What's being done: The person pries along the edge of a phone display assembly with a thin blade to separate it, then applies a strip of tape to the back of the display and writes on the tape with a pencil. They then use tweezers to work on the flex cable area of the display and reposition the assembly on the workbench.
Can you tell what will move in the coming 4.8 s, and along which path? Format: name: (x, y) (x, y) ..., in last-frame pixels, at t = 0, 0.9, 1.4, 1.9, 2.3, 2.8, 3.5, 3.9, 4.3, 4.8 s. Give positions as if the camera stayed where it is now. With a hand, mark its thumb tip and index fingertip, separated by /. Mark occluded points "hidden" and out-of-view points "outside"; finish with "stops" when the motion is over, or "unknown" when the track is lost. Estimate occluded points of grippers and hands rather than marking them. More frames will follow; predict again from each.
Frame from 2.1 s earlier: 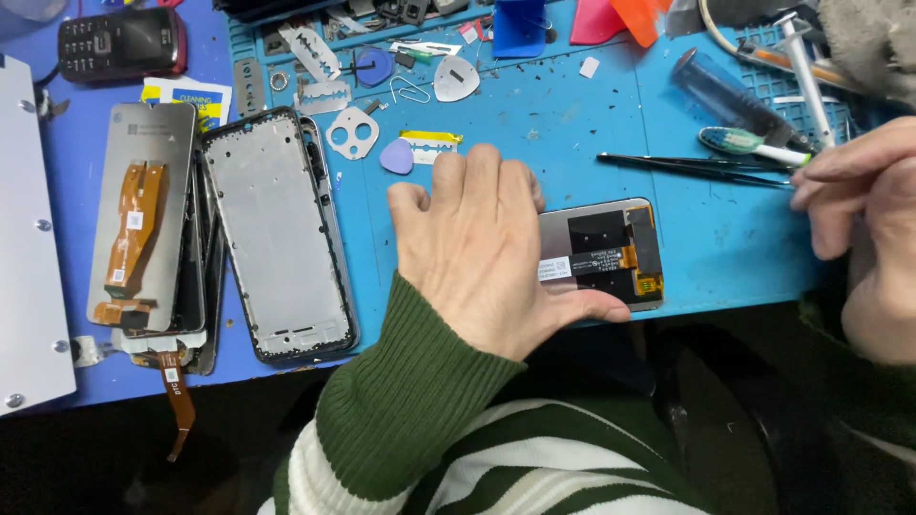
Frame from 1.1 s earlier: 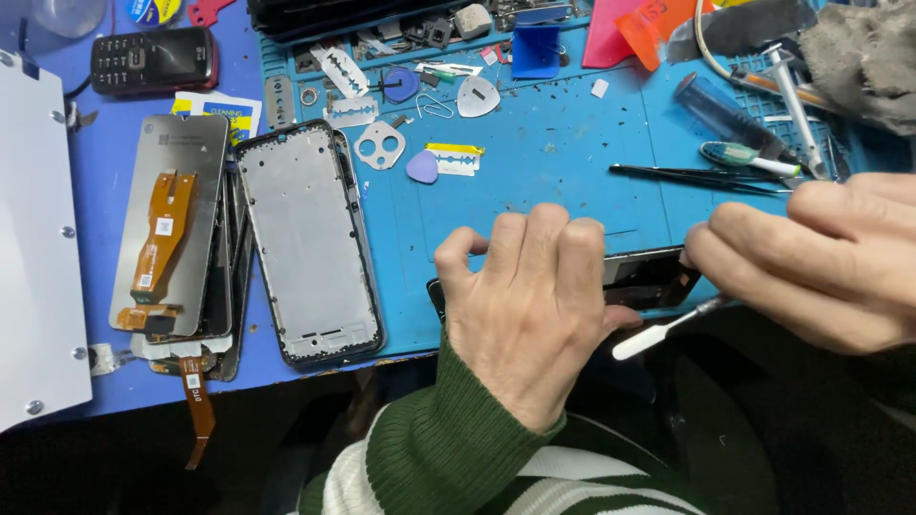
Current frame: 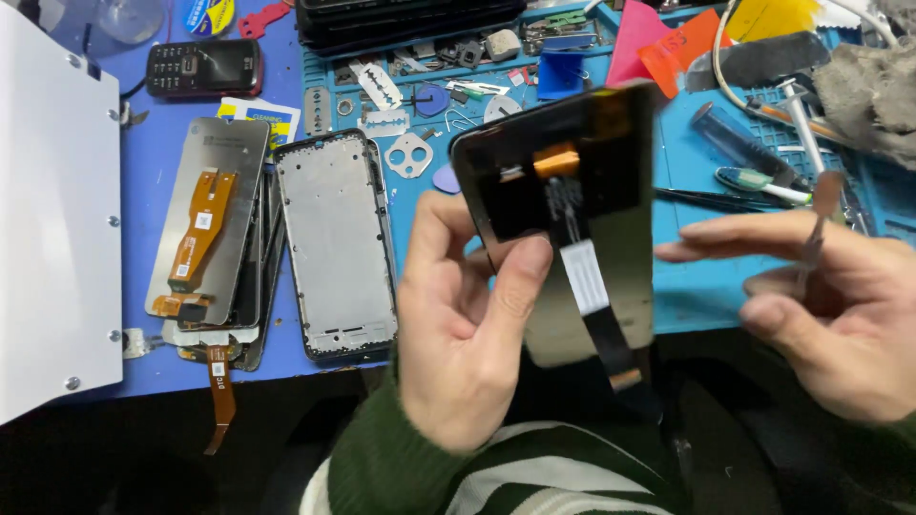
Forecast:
phone display assembly with black flex cable: (570, 222) (561, 288) (572, 276) (555, 273) (545, 285) stops
thin metal pry blade tool: (813, 250) (656, 223) (734, 235) (806, 246) (777, 247) (772, 249) (778, 260) stops
left hand: (535, 246)/(504, 242) (614, 340)/(583, 294) (598, 320)/(563, 237) (654, 330)/(603, 262) (614, 287)/(615, 260) (599, 286)/(613, 255) (616, 284)/(623, 258) (615, 289)/(623, 257) (613, 284)/(618, 258) (613, 285)/(615, 260)
right hand: (736, 293)/(690, 233) (624, 252)/(599, 222) (883, 364)/(781, 260) (745, 238)/(742, 242) (723, 226)/(734, 247) (712, 230)/(693, 241) (709, 247)/(689, 247) (709, 237)/(695, 238) (715, 241)/(704, 249) (718, 242)/(706, 248)

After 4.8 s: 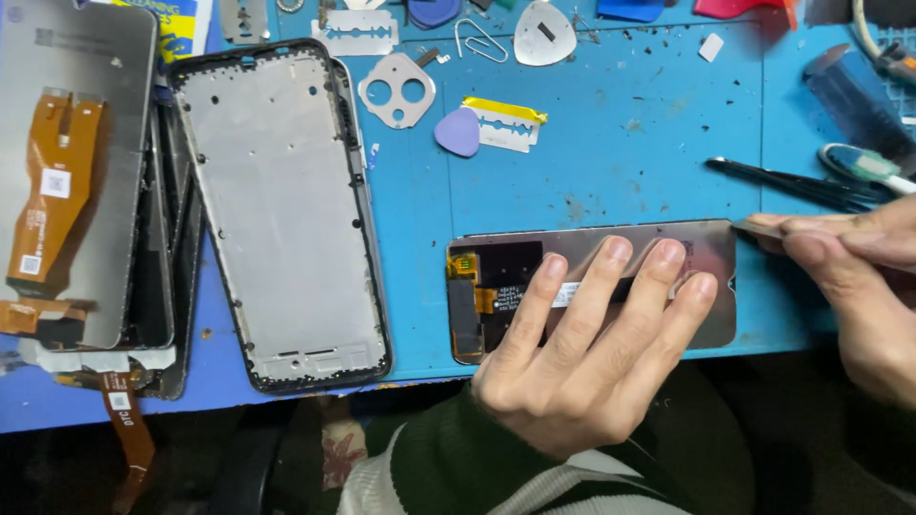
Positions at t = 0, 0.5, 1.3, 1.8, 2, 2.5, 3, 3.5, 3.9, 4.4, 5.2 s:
thin metal pry blade tool: (864, 252) (852, 255) (849, 253) (848, 252) (845, 259) (823, 262) (814, 262) (810, 270) (820, 267) (814, 271) (836, 274)
left hand: (692, 301)/(705, 270) (688, 310)/(704, 278) (692, 311)/(706, 278) (685, 316)/(704, 279) (689, 316)/(703, 283) (677, 327)/(698, 284) (672, 339)/(693, 291) (669, 336)/(690, 289) (676, 339)/(694, 293) (675, 337)/(696, 295) (683, 321)/(696, 289)
right hand: (794, 225)/(771, 228) (779, 230)/(777, 247) (748, 214)/(766, 243) (746, 207)/(770, 241) (755, 216)/(744, 236) (719, 220)/(768, 241) (709, 211)/(730, 244) (705, 212)/(729, 266) (716, 220)/(714, 247) (709, 213)/(737, 264) (735, 214)/(726, 244)

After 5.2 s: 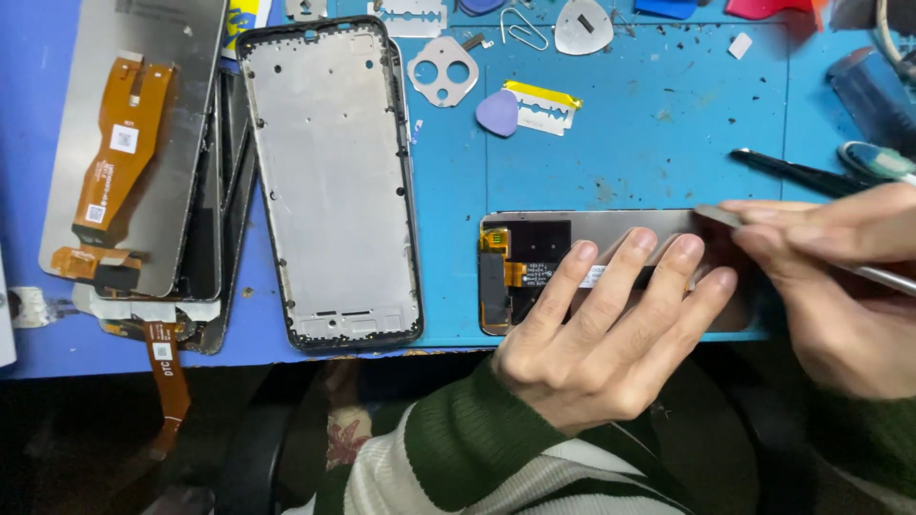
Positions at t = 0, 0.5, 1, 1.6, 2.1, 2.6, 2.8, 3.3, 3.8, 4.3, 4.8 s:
phone display assembly with black flex cable: (614, 272) (622, 272) (618, 277) (597, 275) (577, 273) stops
thin metal pry blade tool: (850, 265) (886, 198) (820, 233) (788, 241) (729, 236) (738, 239) (746, 241) (736, 232) (742, 238) (741, 232) (712, 236)
left hand: (711, 297)/(727, 264) (690, 287)/(762, 303) (649, 299)/(662, 267) (632, 311)/(653, 260) (612, 307)/(632, 259) (608, 311)/(632, 254) (601, 305)/(627, 254) (608, 308)/(636, 256) (605, 308)/(634, 260) (603, 309)/(632, 260) (594, 312)/(624, 272)
right hand: (756, 207)/(746, 235) (893, 211)/(871, 186) (702, 216)/(771, 218) (691, 203)/(697, 218) (638, 201)/(653, 232) (651, 207)/(661, 233) (647, 204)/(643, 226) (648, 198)/(665, 224) (647, 204)/(643, 228) (647, 200)/(640, 218) (620, 208)/(643, 235)

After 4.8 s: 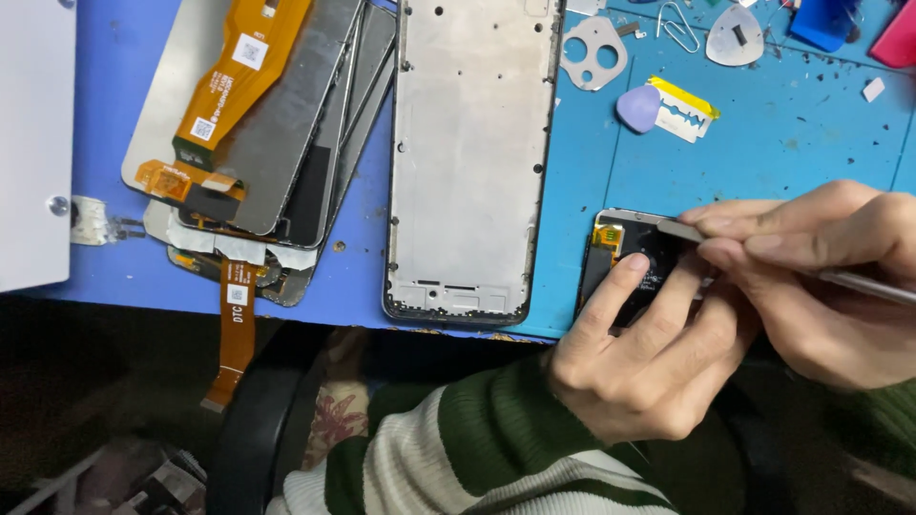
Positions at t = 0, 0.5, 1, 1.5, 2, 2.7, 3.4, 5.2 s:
phone display assembly with black flex cable: (698, 289) (688, 295) (687, 294) (686, 292) (685, 292) (690, 294) (731, 300) (866, 281)
thin metal pry blade tool: (827, 273) (812, 269) (801, 269) (801, 271) (805, 277) (805, 272) outside outside
left hand: (737, 333)/(747, 296) (730, 343)/(746, 304) (730, 340)/(743, 305) (725, 346)/(735, 313) (724, 347)/(735, 314) (735, 343)/(747, 307) (766, 339)/(783, 303) outside
right hand: (725, 229)/(746, 261) (717, 227)/(705, 241) (691, 225)/(680, 259) (708, 225)/(703, 238) (712, 230)/(708, 256) (710, 226)/(709, 257) outside/(809, 202) (912, 513)/(911, 513)

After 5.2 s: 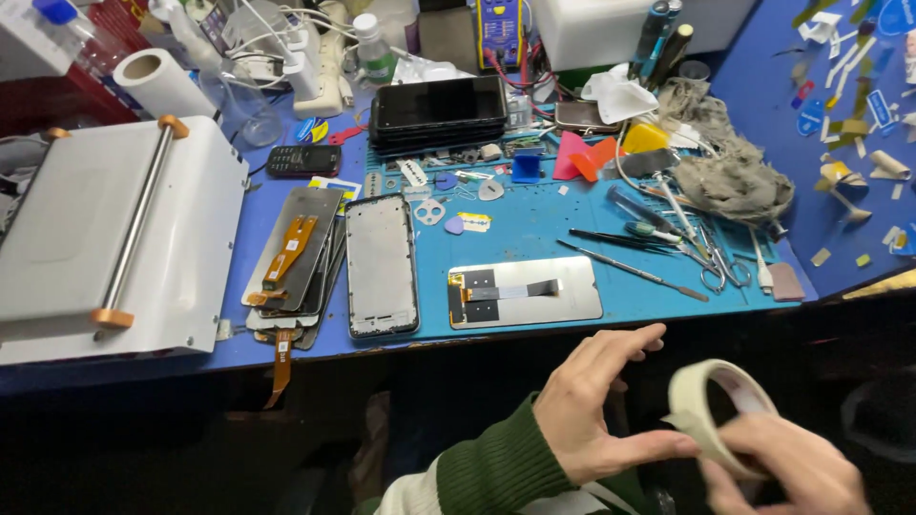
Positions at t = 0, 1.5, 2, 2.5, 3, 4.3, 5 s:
phone display assembly with black flex cable: (524, 293) (524, 293) (524, 293) (524, 293) (524, 293) (541, 324) (521, 315)
roll of masking tape: (723, 418) (631, 356) (675, 394) hidden hidden hidden hidden
strip of masking tape: hidden hidden (521, 340) (567, 420) (575, 420) (656, 332) (553, 328)
left hand: (683, 442)/(663, 332) (566, 364)/(568, 355) (520, 346)/(524, 347) (591, 423)/(594, 397) (575, 416)/(579, 401) (618, 384)/(568, 309) (535, 328)/(502, 296)
right hand: (720, 457)/(717, 456) (592, 363)/(590, 347) (633, 441)/(616, 424) outside (795, 415)/(799, 384) (649, 314)/(663, 285) (545, 312)/(556, 303)

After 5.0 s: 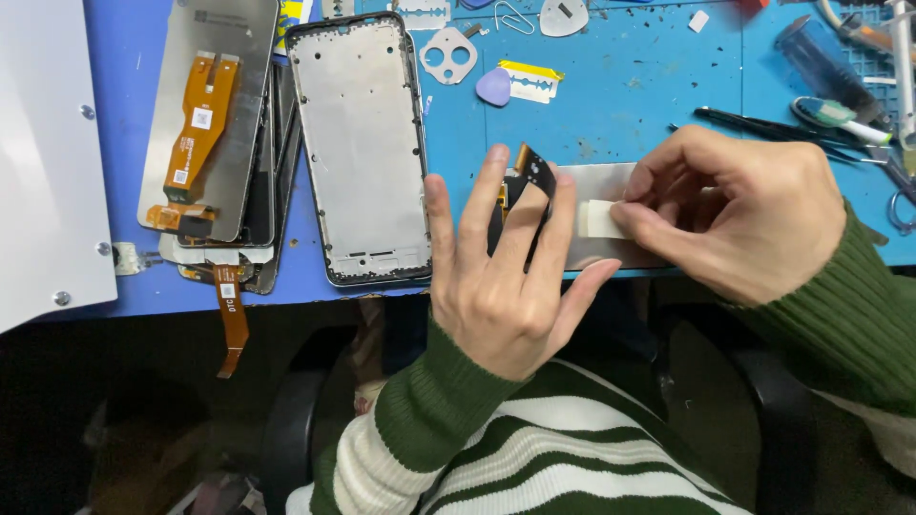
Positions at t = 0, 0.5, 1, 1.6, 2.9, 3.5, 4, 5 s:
phone display assembly with black flex cable: (590, 219) (592, 225) (604, 214) (622, 217) (609, 219) (599, 217) stops
strip of masking tape: (607, 219) (612, 208) (631, 203) (641, 219) (622, 214) stops
orange pencil-like pen: hidden hidden hidden hidden (887, 152) (742, 162) stops
left hand: (620, 252)/(565, 186) (598, 253)/(584, 244) (624, 260)/(602, 223) (674, 290)/(610, 209) (653, 281)/(580, 181) (646, 274)/(568, 169) stops
right hand: (618, 207)/(642, 196) (636, 213)/(644, 188) (665, 203)/(680, 206) (654, 231)/(705, 232) (786, 172)/(794, 156) (626, 181)/(660, 176) (624, 180)/(660, 175) (633, 178)/(676, 179)

